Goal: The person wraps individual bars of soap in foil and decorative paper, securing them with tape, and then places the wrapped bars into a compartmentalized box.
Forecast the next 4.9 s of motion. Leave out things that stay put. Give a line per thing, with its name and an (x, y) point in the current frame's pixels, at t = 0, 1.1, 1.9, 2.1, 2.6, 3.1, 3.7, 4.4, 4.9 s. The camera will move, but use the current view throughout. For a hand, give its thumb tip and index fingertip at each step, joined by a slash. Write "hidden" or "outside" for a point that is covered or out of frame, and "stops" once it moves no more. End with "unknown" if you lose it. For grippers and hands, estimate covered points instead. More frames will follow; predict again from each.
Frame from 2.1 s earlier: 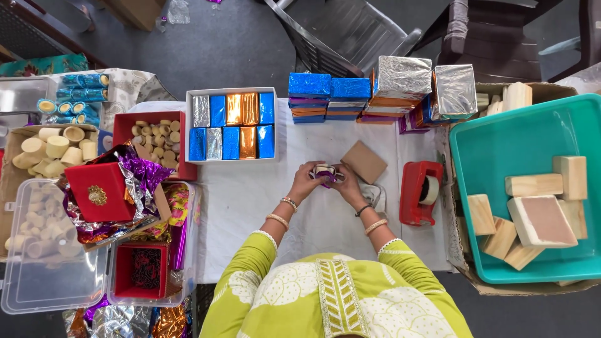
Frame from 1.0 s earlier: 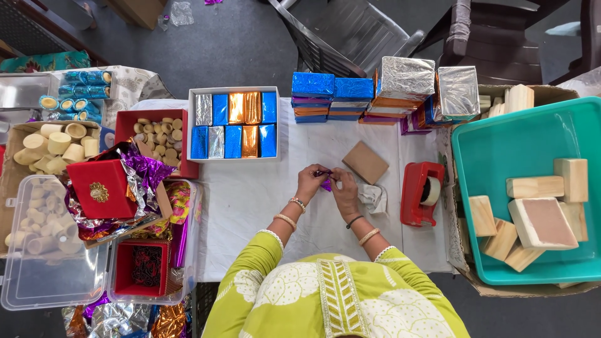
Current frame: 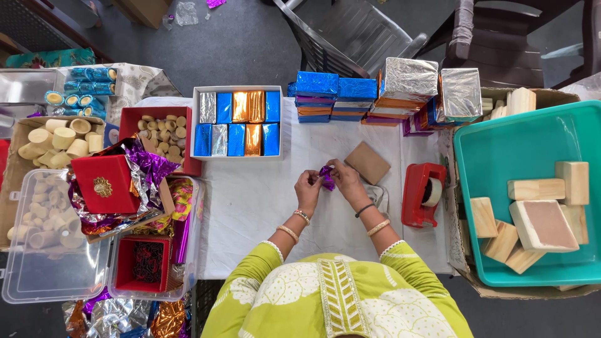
left hand: (323, 178)/(318, 175) (323, 185)/(328, 179) (329, 180)/(327, 163) (328, 177)/(330, 169) (331, 176)/(331, 168) (329, 172)/(330, 168) (323, 179)/(319, 174) (326, 178)/(324, 178) (324, 187)/(328, 180)
right hand: (333, 177)/(329, 164) (339, 175)/(334, 162) (335, 182)/(339, 166) (339, 176)/(341, 165) (338, 178)/(342, 169) (335, 178)/(334, 169) (334, 178)/(328, 165) (333, 179)/(328, 161) (334, 177)/(332, 165)

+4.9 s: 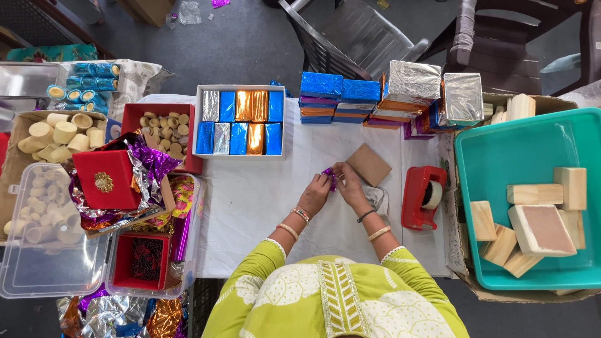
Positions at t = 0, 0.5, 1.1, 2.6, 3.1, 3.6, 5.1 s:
right hand: (337, 178)/(334, 166) (334, 168)/(331, 166) (336, 174)/(331, 171) (372, 190)/(373, 181) (435, 224)/(439, 219) (429, 216)/(429, 215) (429, 222)/(430, 221)

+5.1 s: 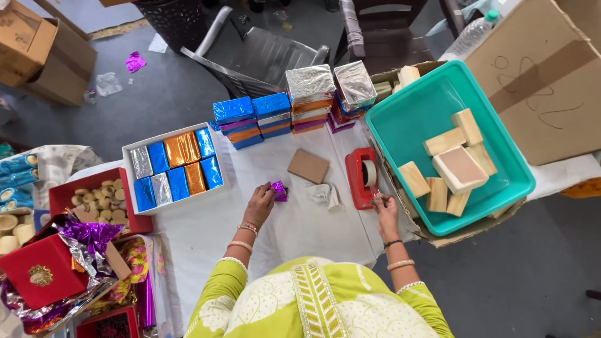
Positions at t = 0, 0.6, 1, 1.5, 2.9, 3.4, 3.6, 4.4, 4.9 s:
piece of clear tape: (377, 195) (375, 200) (375, 205) (373, 207) (373, 207) (344, 225) (319, 203) (280, 185) hidden
right hand: (378, 196)/(379, 194) (377, 198)/(381, 198) (375, 203)/(379, 203) (376, 205)/(376, 204) (375, 204)/(376, 204) (340, 221)/(343, 220) (313, 206)/(314, 205) (279, 183)/(281, 185) (279, 197)/(279, 192)

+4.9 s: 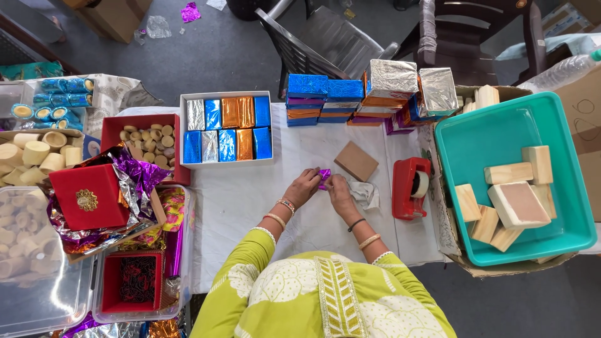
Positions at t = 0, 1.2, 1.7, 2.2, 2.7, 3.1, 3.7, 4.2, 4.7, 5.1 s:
bar wrapped in purple foil: (323, 178) (324, 177) (326, 179) (336, 185) stops
left hand: (318, 185)/(321, 174) (316, 184)/(322, 176) (323, 185)/(331, 165) (325, 188)/(318, 171) (327, 191)/(320, 170) (328, 184)/(332, 170) (329, 180)/(331, 179) (330, 181)/(332, 180) (328, 184)/(327, 167) (334, 189)/(334, 172)
right hand: (326, 186)/(327, 181) (325, 172)/(333, 163) (337, 179)/(336, 179) (339, 192)/(343, 183) (334, 187)/(339, 172) (336, 191)/(341, 173) stops

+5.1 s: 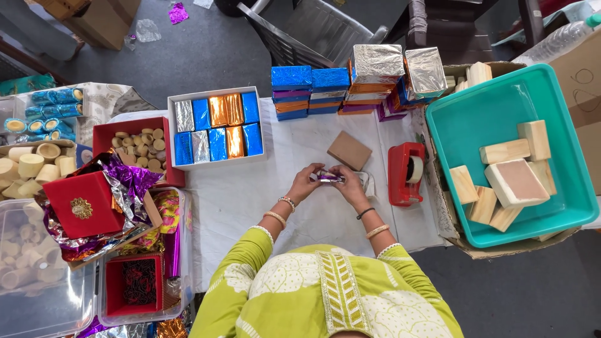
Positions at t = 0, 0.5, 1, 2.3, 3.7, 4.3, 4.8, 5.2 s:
left hand: (324, 182)/(324, 164) (323, 177)/(325, 165) (327, 176)/(326, 168) (327, 177)/(326, 172) (320, 180)/(316, 179) (320, 185)/(323, 180) stops

